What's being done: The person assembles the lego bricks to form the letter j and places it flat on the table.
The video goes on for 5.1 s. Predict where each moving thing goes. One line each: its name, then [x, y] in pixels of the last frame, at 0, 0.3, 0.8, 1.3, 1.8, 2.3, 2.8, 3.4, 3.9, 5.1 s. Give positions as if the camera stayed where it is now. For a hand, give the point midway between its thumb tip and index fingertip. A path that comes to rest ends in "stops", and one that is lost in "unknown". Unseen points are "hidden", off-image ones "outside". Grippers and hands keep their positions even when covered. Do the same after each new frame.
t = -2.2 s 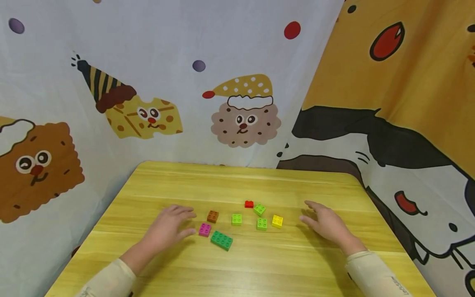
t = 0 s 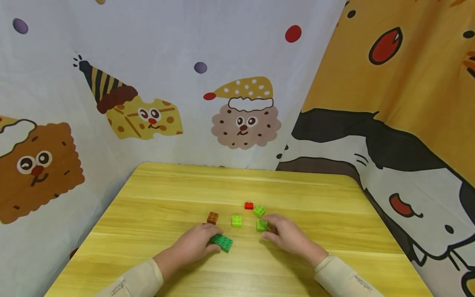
dark green long lego brick: [222, 243] [222, 242] [227, 240] [235, 236] [237, 231] stops
left hand: [222, 242] [223, 243] [229, 241] [239, 237] [239, 233] stops

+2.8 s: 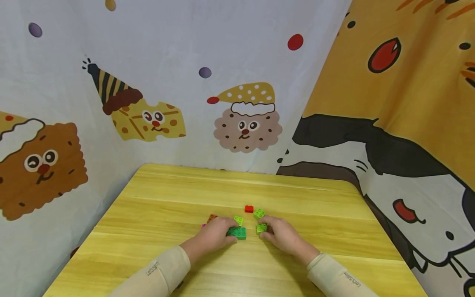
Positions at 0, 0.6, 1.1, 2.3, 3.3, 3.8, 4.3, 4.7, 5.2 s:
lime green square lego brick: [262, 228] [261, 229] [261, 228] [261, 228] [260, 228] [258, 229] [254, 229] [251, 229] [250, 229]
right hand: [260, 230] [260, 230] [260, 229] [259, 229] [258, 229] [256, 229] [252, 230] [249, 230] [248, 231]

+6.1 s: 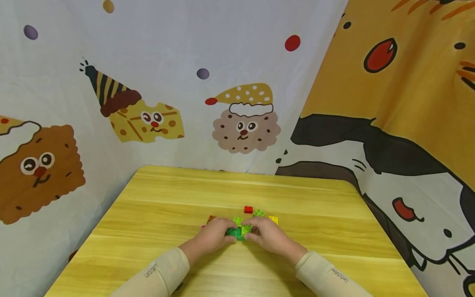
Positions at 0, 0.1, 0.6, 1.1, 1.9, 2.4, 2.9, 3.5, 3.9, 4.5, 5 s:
left hand: [239, 237] [239, 237] [239, 238] [239, 238] [239, 238] [239, 237] [239, 238] [236, 235] [229, 227] [218, 228] [213, 231]

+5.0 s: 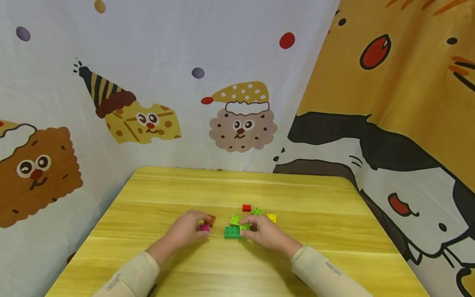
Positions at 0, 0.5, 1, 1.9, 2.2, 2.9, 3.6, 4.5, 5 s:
magenta square lego brick: [204, 227] [205, 228] [207, 230] [210, 234] [211, 232] [219, 229] [221, 227] stops
left hand: [211, 230] [211, 230] [213, 232] [215, 238] [216, 235] [224, 233] [226, 230] stops

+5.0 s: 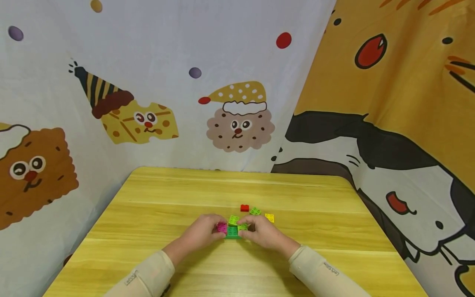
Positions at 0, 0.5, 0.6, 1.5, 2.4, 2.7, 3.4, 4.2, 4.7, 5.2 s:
right hand: [239, 231] [239, 230] [239, 230] [239, 231] [239, 230] [239, 229] [239, 230] [247, 230] [260, 224] [272, 220]

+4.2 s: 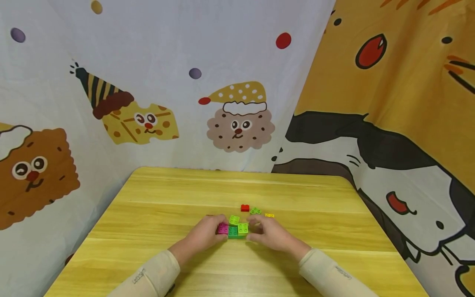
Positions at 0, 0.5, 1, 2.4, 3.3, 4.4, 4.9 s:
yellow square lego brick: [269, 217] [269, 217] [269, 217] [268, 217] [258, 218] [242, 222] [242, 222]
right hand: [247, 230] [260, 224] [272, 220] [269, 220] [258, 220] [243, 224] [242, 223]

